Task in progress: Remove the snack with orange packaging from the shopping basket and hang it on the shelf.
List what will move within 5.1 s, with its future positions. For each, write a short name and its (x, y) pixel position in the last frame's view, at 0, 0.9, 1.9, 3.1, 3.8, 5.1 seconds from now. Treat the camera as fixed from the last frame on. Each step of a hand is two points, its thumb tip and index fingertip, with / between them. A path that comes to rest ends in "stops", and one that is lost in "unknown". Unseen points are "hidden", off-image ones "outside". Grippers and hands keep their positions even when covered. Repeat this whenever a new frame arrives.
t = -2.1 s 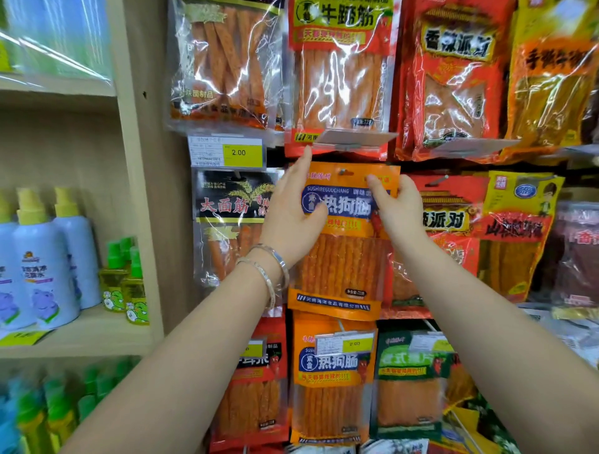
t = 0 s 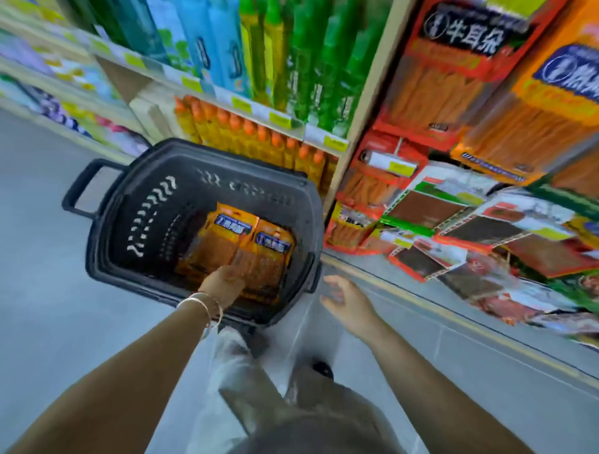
orange snack packet: (221, 243) (216, 231) (202, 226) (184, 217) (248, 162) outside
orange snack packet: (265, 260) (265, 260) (265, 260) (248, 250) (354, 229) outside
left hand: (243, 280)/(241, 275) (190, 254)/(194, 255) (196, 232)/(197, 241) (186, 230)/(182, 230) (235, 171)/(242, 173) unknown
right hand: (320, 297)/(323, 280) (235, 255)/(244, 256) (232, 243)/(229, 235) (242, 254)/(252, 251) (374, 233)/(368, 225) unknown

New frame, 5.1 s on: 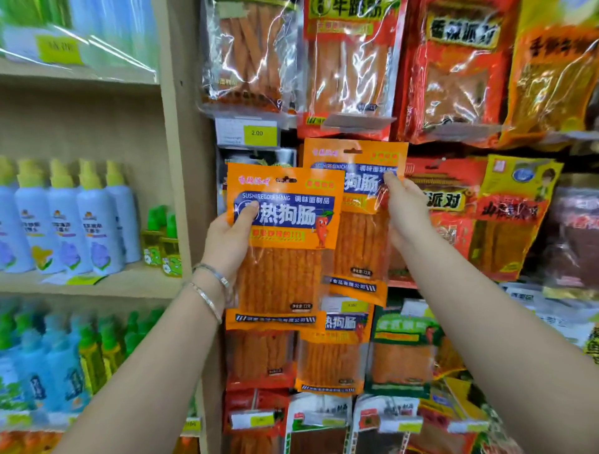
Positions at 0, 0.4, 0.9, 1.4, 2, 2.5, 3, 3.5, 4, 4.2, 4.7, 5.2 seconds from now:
orange snack packet: (281, 247) (294, 238) (300, 236) (348, 230) (347, 211) (337, 202) (331, 194) (325, 208) stops
orange snack packet: (354, 221) (354, 220) (353, 199) (353, 199) hidden hidden hidden hidden hidden hidden hidden hidden
left hand: (256, 201)/(265, 214) (268, 196)/(273, 206) (277, 194)/(280, 205) (311, 185)/(293, 156) (338, 180)/(317, 134) (341, 261)/(328, 221) (343, 244)/(324, 216) (287, 381)/(292, 374) outside outside outside outside
right hand: (384, 173)/(374, 178) (375, 173)/(370, 176) (367, 184)/(389, 168) (372, 168)/(367, 177) (377, 160)/(380, 171) (367, 223)/(354, 200) (362, 216)/(348, 193) (353, 350)/(346, 335) outside outside outside outside

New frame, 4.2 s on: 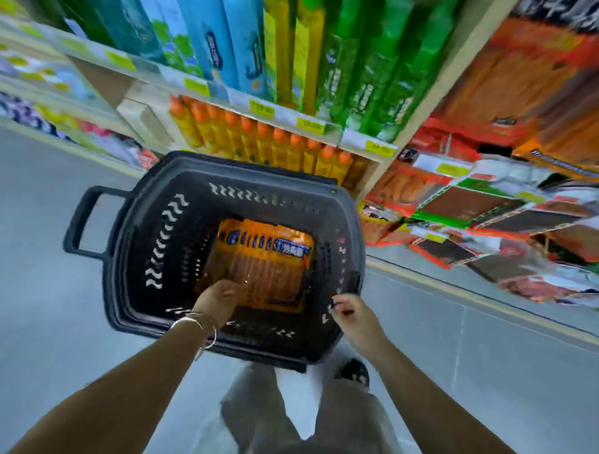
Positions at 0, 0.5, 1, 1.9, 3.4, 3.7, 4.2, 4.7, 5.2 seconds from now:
orange snack packet: (285, 269) (285, 269) (287, 269) (237, 258) (222, 233) (299, 234) outside hidden hidden
orange snack packet: hidden hidden hidden (281, 258) (309, 254) (436, 278) outside hidden hidden
left hand: (236, 298)/(238, 293) (223, 274)/(231, 272) (229, 275)/(234, 272) (227, 250)/(229, 260) (204, 225)/(205, 246) (280, 218)/(288, 217) outside unknown
right hand: (332, 313)/(332, 303) (289, 270)/(299, 265) (283, 267)/(296, 267) (260, 257)/(267, 262) (317, 250)/(316, 252) (444, 287)/(439, 279) outside unknown

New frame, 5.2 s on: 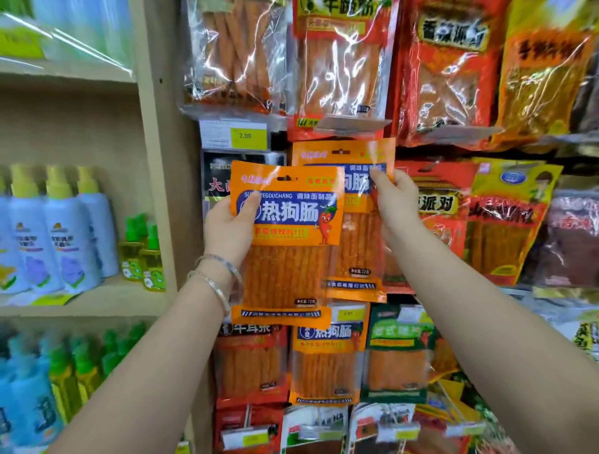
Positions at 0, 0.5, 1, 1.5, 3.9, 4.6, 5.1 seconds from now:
orange snack packet: (284, 245) (293, 243) (324, 236) (349, 215) hidden hidden hidden
orange snack packet: (351, 220) (346, 207) (340, 157) hidden hidden hidden hidden
left hand: (256, 192)/(258, 205) (266, 192)/(267, 208) (295, 185)/(295, 187) (329, 173)/(312, 123) outside outside outside
right hand: (373, 171)/(367, 177) (362, 177)/(374, 192) (352, 178)/(356, 199) (369, 155)/(372, 164) outside outside outside

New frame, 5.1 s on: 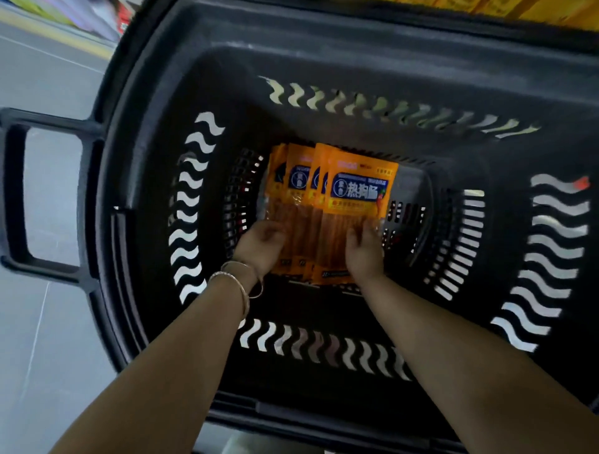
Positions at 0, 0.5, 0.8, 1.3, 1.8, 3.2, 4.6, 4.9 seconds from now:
orange snack packet: (352, 217) (346, 217) (326, 222) (274, 217) (281, 212) hidden hidden hidden
left hand: (280, 230)/(282, 224) (281, 228)/(274, 219) (308, 230)/(300, 226) (271, 216)/(270, 217) (281, 220)/(278, 225) unknown
right hand: (349, 228)/(365, 217) (343, 235)/(361, 222) (333, 252)/(331, 237) (351, 222)/(366, 212) (350, 236)/(366, 228) unknown

